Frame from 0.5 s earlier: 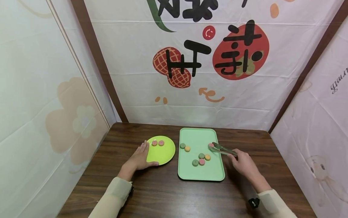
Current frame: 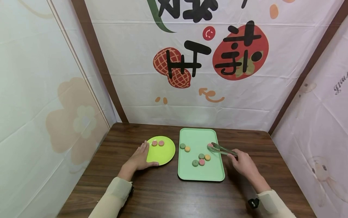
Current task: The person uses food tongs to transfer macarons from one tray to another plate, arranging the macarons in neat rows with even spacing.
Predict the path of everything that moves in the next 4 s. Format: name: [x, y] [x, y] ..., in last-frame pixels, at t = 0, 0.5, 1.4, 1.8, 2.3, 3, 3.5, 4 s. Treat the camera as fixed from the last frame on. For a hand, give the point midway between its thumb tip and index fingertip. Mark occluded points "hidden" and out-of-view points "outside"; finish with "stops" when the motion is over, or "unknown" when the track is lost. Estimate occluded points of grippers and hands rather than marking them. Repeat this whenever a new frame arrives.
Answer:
green food tongs: [223, 150] [217, 149] [207, 146] [202, 146] [197, 146] [190, 147] [186, 145] [183, 145]
pink macaron: [210, 145] [205, 143] [193, 141] [188, 142] [183, 143] [176, 144] [172, 144] [169, 144]
right hand: [221, 154] [216, 153] [205, 149] [201, 150] [195, 150] [187, 149] [183, 148] [180, 148]

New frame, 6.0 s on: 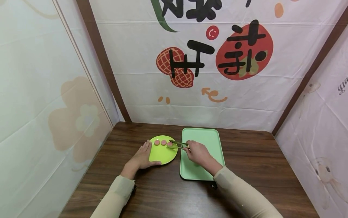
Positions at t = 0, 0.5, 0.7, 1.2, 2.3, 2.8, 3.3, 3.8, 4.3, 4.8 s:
green food tongs: [182, 145] [182, 145] [183, 145] [191, 144] [203, 150] stops
right hand: [178, 148] [178, 147] [179, 148] [187, 146] [201, 153] stops

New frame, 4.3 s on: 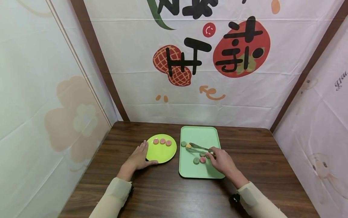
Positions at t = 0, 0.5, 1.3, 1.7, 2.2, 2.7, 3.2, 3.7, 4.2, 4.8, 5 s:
green food tongs: [201, 150] [202, 149] [201, 149] [200, 148] [192, 148] [183, 146] [176, 147] [170, 148] [167, 148] stops
yellow macaron: [188, 146] [189, 146] [188, 145] [187, 144] [178, 144] [169, 144] [162, 144] [157, 146] [154, 147] stops
right hand: [200, 153] [200, 153] [199, 153] [198, 152] [190, 151] [182, 150] [175, 150] [169, 150] [165, 151] stops

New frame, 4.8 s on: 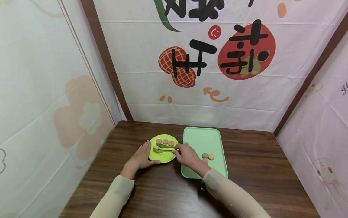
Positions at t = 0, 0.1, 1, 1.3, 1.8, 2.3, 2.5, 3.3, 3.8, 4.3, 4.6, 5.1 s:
green food tongs: [168, 148] [168, 148] [167, 148] [168, 147] [174, 146] [180, 145] [184, 144] [197, 145] [200, 147] stops
right hand: [166, 151] [166, 151] [165, 151] [167, 149] [173, 148] [179, 147] [183, 147] [195, 148] [198, 150] stops

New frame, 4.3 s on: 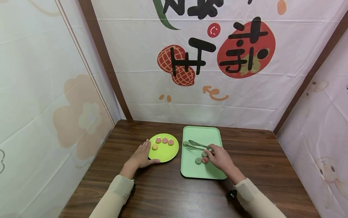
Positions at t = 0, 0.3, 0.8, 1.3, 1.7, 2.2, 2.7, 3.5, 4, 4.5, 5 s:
green food tongs: [200, 147] [199, 147] [199, 146] [199, 146] [199, 146] [199, 147] [199, 146] [199, 145] [197, 145] [193, 145] [190, 146]
green macaron: [185, 144] [185, 144] [185, 144] [185, 144] [185, 144] [186, 144] [186, 143] [186, 142] [184, 142] [180, 143] [176, 143]
right hand: [198, 150] [198, 149] [197, 149] [197, 149] [197, 149] [197, 149] [198, 149] [197, 148] [195, 148] [192, 148] [188, 148]

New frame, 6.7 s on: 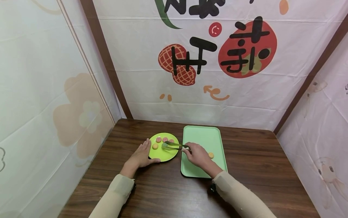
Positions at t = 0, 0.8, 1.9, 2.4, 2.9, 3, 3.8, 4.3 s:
green food tongs: [177, 147] [175, 147] [176, 147] [180, 146] [183, 146] [184, 146] [193, 145] [201, 146]
right hand: [175, 149] [174, 150] [175, 148] [178, 148] [182, 149] [183, 149] [193, 148] [200, 150]

